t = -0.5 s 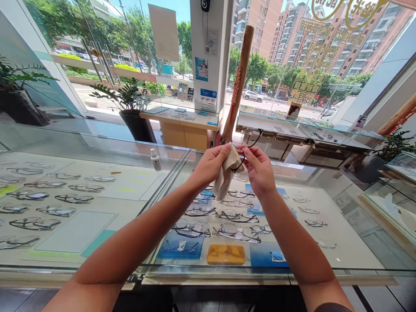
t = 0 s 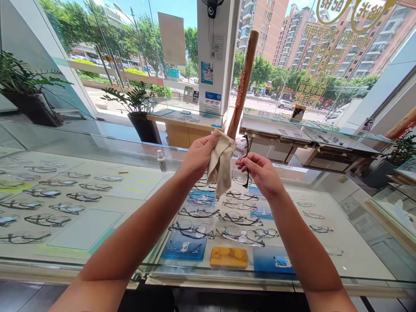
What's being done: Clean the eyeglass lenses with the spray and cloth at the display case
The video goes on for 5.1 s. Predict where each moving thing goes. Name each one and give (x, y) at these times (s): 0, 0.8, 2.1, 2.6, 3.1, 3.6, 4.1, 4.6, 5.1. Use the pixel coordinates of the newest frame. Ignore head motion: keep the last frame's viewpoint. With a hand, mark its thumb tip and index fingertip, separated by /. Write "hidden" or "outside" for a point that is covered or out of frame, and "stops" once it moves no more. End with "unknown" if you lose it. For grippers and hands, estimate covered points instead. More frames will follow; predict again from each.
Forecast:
beige cleaning cloth: (221, 161) (231, 166) (233, 162) (228, 166) (226, 168) (223, 158) (239, 147) (236, 161) (235, 159)
black half-rim eyeglasses: (243, 161) (240, 165) (240, 166) (237, 167) (237, 168) (248, 158) (246, 156) (256, 155) (249, 159)
left hand: (222, 131)/(224, 146) (241, 151)/(239, 151) (243, 160)/(239, 152) (234, 143)/(234, 158) (242, 150)/(233, 157) (220, 130)/(222, 143) (247, 161)/(255, 147) (232, 143)/(240, 154) (226, 140)/(236, 143)
right hand: (244, 158)/(242, 164) (238, 166)/(238, 170) (238, 165)/(234, 164) (232, 170)/(230, 169) (233, 168)/(230, 169) (252, 156)/(251, 162) (239, 160)/(241, 168) (255, 151)/(251, 157) (248, 158)/(246, 164)

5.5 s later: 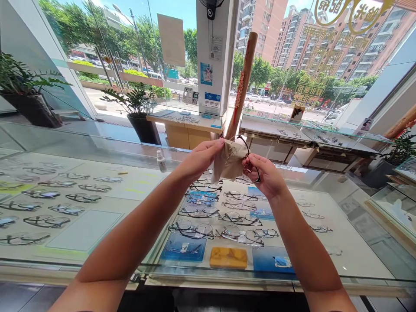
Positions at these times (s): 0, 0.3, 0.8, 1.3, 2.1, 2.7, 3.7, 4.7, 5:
beige cleaning cloth: (229, 159) (210, 163) (190, 171) (177, 177) (164, 182) stops
black half-rim eyeglasses: (248, 158) (249, 155) (250, 159) (253, 158) (253, 163) (241, 142) stops
left hand: (228, 140)/(231, 151) (216, 132)/(221, 145) unknown
right hand: (249, 156)/(246, 162) (255, 153)/(250, 160) (252, 158)/(251, 165) (255, 159)/(254, 165) (259, 161)/(258, 164) (253, 155)/(266, 138) (258, 149)/(268, 135) stops

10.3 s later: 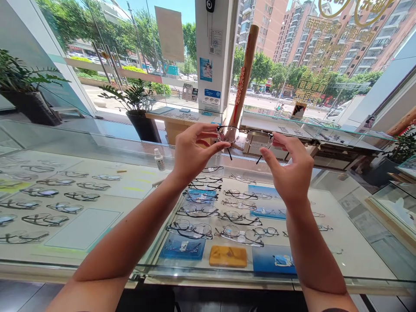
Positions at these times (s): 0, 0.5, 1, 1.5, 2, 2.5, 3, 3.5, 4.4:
black half-rim eyeglasses: (245, 140) (243, 137) (244, 137) (246, 138) (244, 139) (241, 140) (237, 149) (244, 158) (255, 166)
left hand: (232, 144)/(220, 129) (230, 144)/(215, 123) (231, 147)/(216, 122) (232, 148)/(218, 123) (234, 148)/(221, 121) (235, 149)/(221, 122) (241, 159)/(236, 136) (241, 164)/(239, 136) (254, 167)/(250, 170)
right hand: (262, 148)/(270, 136) (270, 144)/(272, 133) (277, 139)/(274, 137) (278, 141)/(274, 140) (273, 143)/(270, 141) (271, 148)/(266, 142) (254, 153)/(250, 156) (247, 158)/(246, 159) (257, 173)/(254, 169)

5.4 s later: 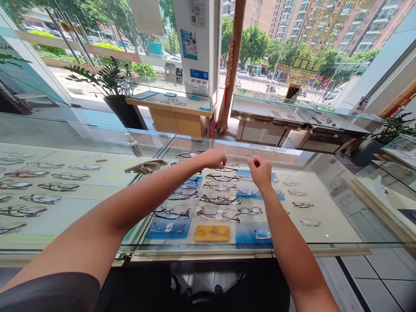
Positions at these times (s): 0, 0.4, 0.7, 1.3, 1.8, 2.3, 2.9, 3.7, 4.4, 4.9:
thin reddish-frame eyeglasses: hidden hidden hidden (220, 149) (203, 147) (197, 149) (203, 118) (205, 128) (203, 123) (204, 130)
left hand: (222, 167)/(222, 168) (224, 166)/(223, 166) (225, 163)/(225, 162) (222, 150)/(220, 152) (205, 148)/(201, 152) (199, 151)/(198, 154) (208, 125)/(208, 129) (207, 135)/(207, 137) (202, 130)/(202, 132) (209, 136)/(209, 138)
right hand: (250, 159)/(254, 169) (249, 160)/(253, 170) (250, 160)/(254, 171) (250, 158)/(253, 169) (245, 161)/(247, 173) (229, 166)/(231, 174) (208, 127)/(218, 134) (214, 135)/(220, 141) (243, 118)/(243, 114) (213, 129)/(220, 131)

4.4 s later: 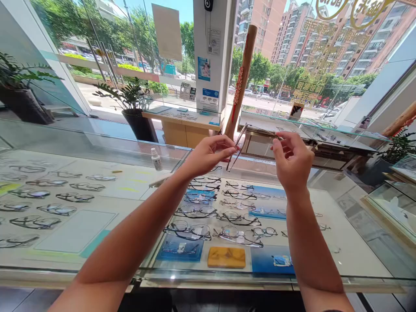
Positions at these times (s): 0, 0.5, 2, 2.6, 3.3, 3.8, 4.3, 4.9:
thin reddish-frame eyeglasses: (242, 146) (244, 153) (226, 126) (244, 146) (249, 146) (260, 142) (252, 150) (239, 160)
small white spray bottle: (156, 159) (156, 159) (156, 159) (156, 159) (156, 159) (163, 139) (214, 151) (220, 150)
left hand: (238, 151)/(235, 152) (247, 158)/(242, 158) (225, 132)/(220, 135) (242, 152)/(237, 154) (172, 159)/(160, 152) (178, 140)/(171, 138) (210, 117)/(219, 153) (225, 133)/(226, 156)
right hand: (276, 141)/(276, 138) (249, 151)/(255, 152) (263, 149)/(262, 146) (234, 160)/(234, 150) (243, 157)/(241, 149) (252, 149)/(247, 150) (250, 149)/(245, 156) (237, 154)/(231, 163)

